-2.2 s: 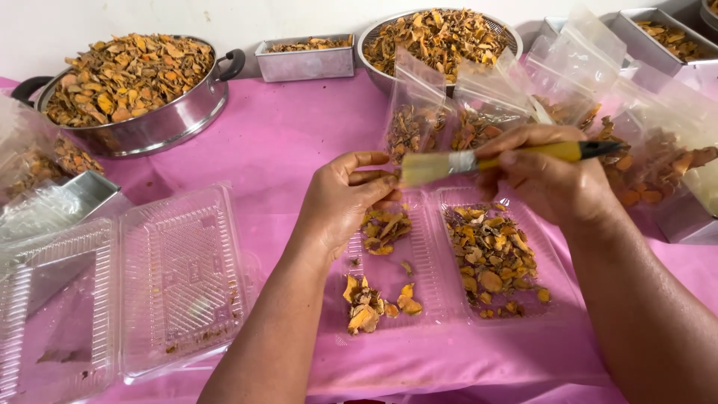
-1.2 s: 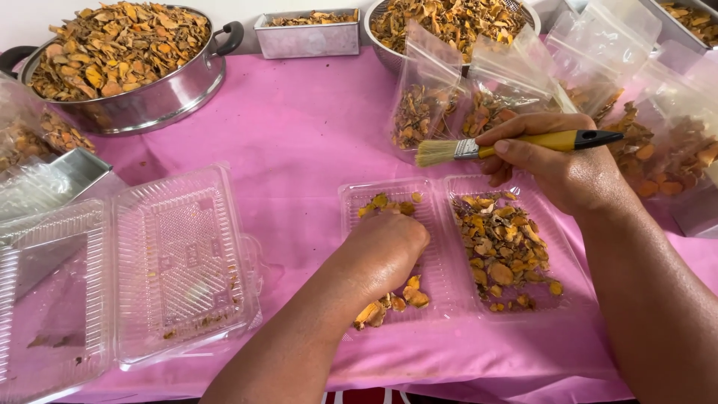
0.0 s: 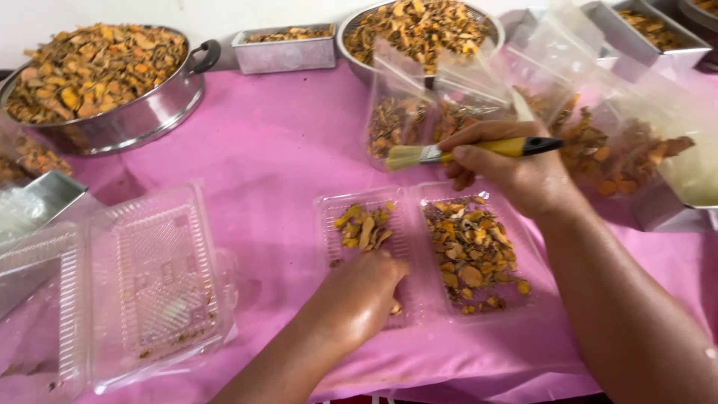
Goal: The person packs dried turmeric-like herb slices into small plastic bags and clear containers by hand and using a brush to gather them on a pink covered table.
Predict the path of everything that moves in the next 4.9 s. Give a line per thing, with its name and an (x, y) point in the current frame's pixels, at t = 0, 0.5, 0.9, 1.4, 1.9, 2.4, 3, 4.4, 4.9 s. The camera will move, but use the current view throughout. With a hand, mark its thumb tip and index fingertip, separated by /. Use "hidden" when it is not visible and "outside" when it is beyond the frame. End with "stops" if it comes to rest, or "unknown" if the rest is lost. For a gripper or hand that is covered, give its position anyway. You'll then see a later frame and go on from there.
yellow-handled paintbrush: (473, 151) (486, 148) (464, 177) (463, 165) (459, 166) (450, 188) (456, 215) (464, 171) (465, 170)
broad orange turmeric slice: (391, 271) (393, 243) (355, 212) hidden hidden hidden hidden hidden hidden
left hand: (390, 301)/(390, 301) (389, 252)/(390, 242) (356, 204)/(350, 194) (352, 243)/(358, 231) (335, 317)/(350, 329) (355, 252)/(357, 215) (360, 228)/(343, 192) (332, 302)/(343, 301) (333, 307)/(343, 308)
right hand: (454, 154)/(443, 148) (473, 151)/(456, 147) (450, 183)/(431, 179) (446, 172)/(433, 167) (441, 170)/(427, 165) (442, 195)/(423, 194) (446, 225)/(433, 226) (449, 177)/(434, 171) (449, 176)/(436, 173)

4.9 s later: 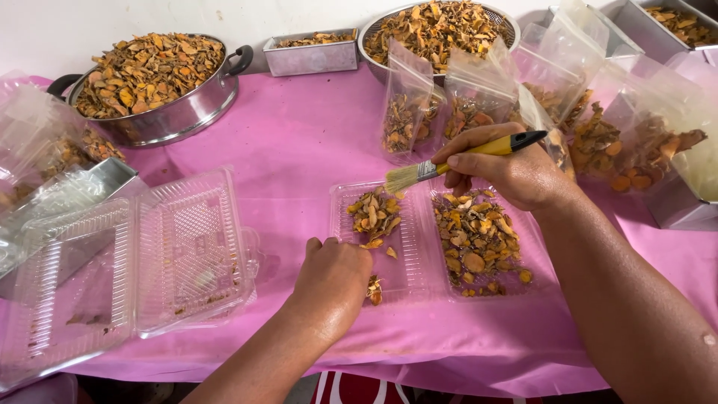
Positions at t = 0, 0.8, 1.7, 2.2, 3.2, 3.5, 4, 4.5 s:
yellow-handled paintbrush: (466, 158) (457, 187) (465, 161) (459, 167) (441, 207) (447, 203) (466, 163) (462, 166)
left hand: (342, 284)/(351, 286) (376, 230)/(375, 190) (368, 275)/(385, 259) (352, 296)/(371, 303) (370, 230)/(370, 215) (377, 222)/(376, 207) (369, 225)/(377, 198) (381, 280)/(384, 282)
right hand: (450, 163)/(439, 161) (451, 184)/(434, 185) (447, 170)/(433, 166) (441, 174)/(428, 172) (435, 213)/(420, 213) (441, 199)/(425, 197) (449, 173)/(438, 169) (448, 175)/(437, 172)

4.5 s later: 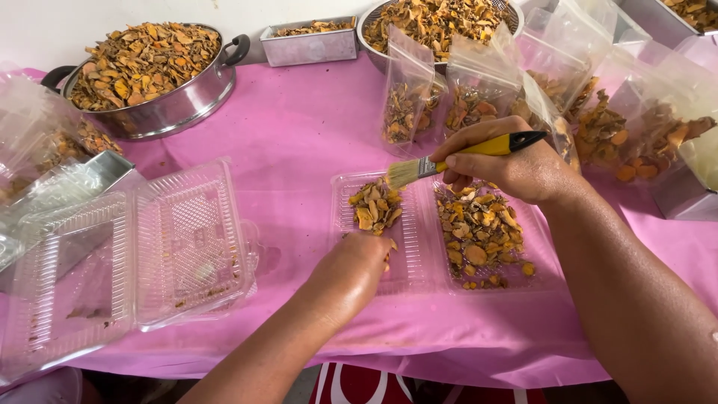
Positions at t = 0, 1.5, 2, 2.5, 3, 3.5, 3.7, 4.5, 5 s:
yellow-handled paintbrush: (464, 156) (466, 158) (459, 163) (462, 160) (460, 160) (451, 191) (456, 158) (448, 171) (452, 166)
left hand: (381, 273)/(385, 274) (345, 297)/(363, 298) (360, 316)/(373, 319) (373, 309)/(376, 321) (352, 300)/(357, 301) (368, 199)/(367, 187) (374, 199)/(376, 185) (352, 255)/(365, 259) (342, 276)/(349, 282)
right hand: (450, 166)/(438, 162) (448, 165)/(434, 159) (444, 170)/(430, 166) (446, 166)/(432, 163) (444, 167)/(431, 163) (438, 197)/(422, 201) (447, 166)/(430, 164) (437, 178)/(422, 171) (443, 170)/(429, 163)

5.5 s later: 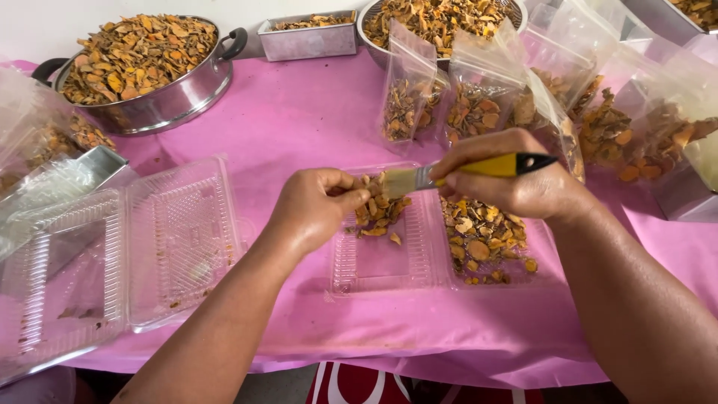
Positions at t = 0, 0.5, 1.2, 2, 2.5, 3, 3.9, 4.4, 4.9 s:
yellow-handled paintbrush: (467, 172) (483, 139) (482, 139) (483, 143) (490, 138) (487, 138) (466, 157) (474, 150) (484, 157)
left hand: (366, 200)/(367, 196) (373, 196)/(381, 192) (384, 251)/(394, 248) (390, 206)/(393, 206) (373, 181)/(370, 182) (409, 161)/(409, 166) (381, 182)/(393, 179) (372, 178)/(386, 172) (397, 186)/(389, 188)
right hand: (453, 183)/(433, 181) (462, 138)/(448, 135) (465, 144)/(449, 137) (463, 149)/(444, 143) (471, 139)/(453, 137) (471, 140)/(455, 138) (451, 162)/(441, 160) (457, 156)/(444, 153) (463, 170)/(449, 157)

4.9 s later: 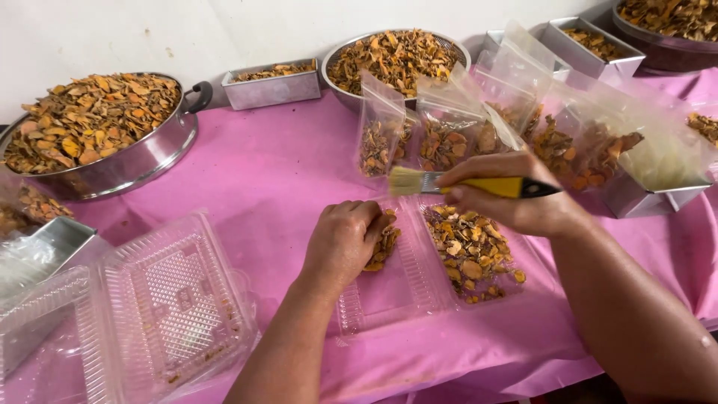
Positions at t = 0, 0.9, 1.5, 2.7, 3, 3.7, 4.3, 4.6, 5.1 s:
yellow-handled paintbrush: (473, 185) (576, 277) stops
small clear zip bag: hidden hidden hidden (338, 187) (352, 205) (399, 214) (407, 225) (413, 229) (415, 227)
left hand: (387, 219)/(380, 221) (360, 224)/(382, 199) (366, 219)/(381, 192) (368, 223)/(300, 143) (420, 239)/(298, 150) (437, 244)/(356, 166) (444, 251)/(371, 175) (433, 264)/(383, 173) (440, 271)/(388, 177)
right hand: (455, 198)/(440, 188) (629, 256)/(597, 236) outside (404, 232)/(396, 205) (439, 208)/(423, 167) (424, 221)/(399, 207) (435, 232)/(403, 215) (437, 218)/(419, 202) (450, 228)/(429, 205)

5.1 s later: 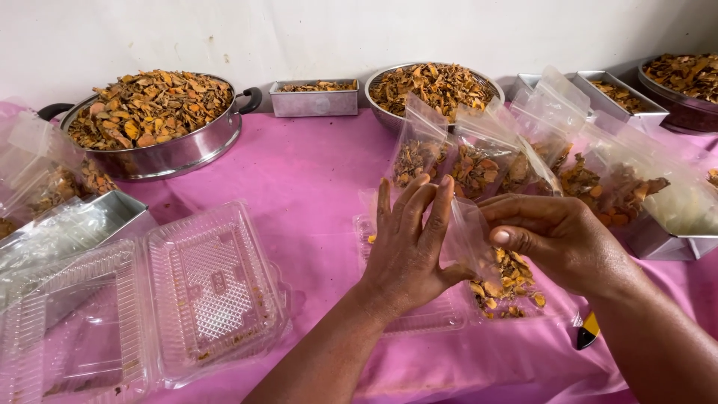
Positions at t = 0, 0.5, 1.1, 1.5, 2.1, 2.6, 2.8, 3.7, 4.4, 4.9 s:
small clear zip bag: (462, 236) (463, 234) (455, 229) (435, 213) (436, 227) (420, 225) (418, 217) (338, 223) (367, 212) (375, 214)
handful of dried turmeric slices: hidden hidden hidden hidden hidden hidden hidden (388, 246) (436, 210) (409, 195)
left hand: (483, 279)/(446, 186) (489, 272)/(461, 193) (463, 249)/(467, 198) (462, 238)/(436, 179) (472, 270)/(444, 179) (461, 259)/(422, 168) (450, 246)/(417, 164) (355, 238)/(369, 177) (369, 232)/(385, 174) (394, 239)/(393, 174)
right hand: (496, 240)/(474, 218) (473, 248)/(461, 220) (465, 224)/(456, 205) (494, 216)/(488, 189) (476, 231)/(466, 244) (460, 257)/(428, 235) (451, 247)/(424, 248) (410, 265)/(391, 251) (443, 222)/(434, 211) (414, 206)/(408, 194)

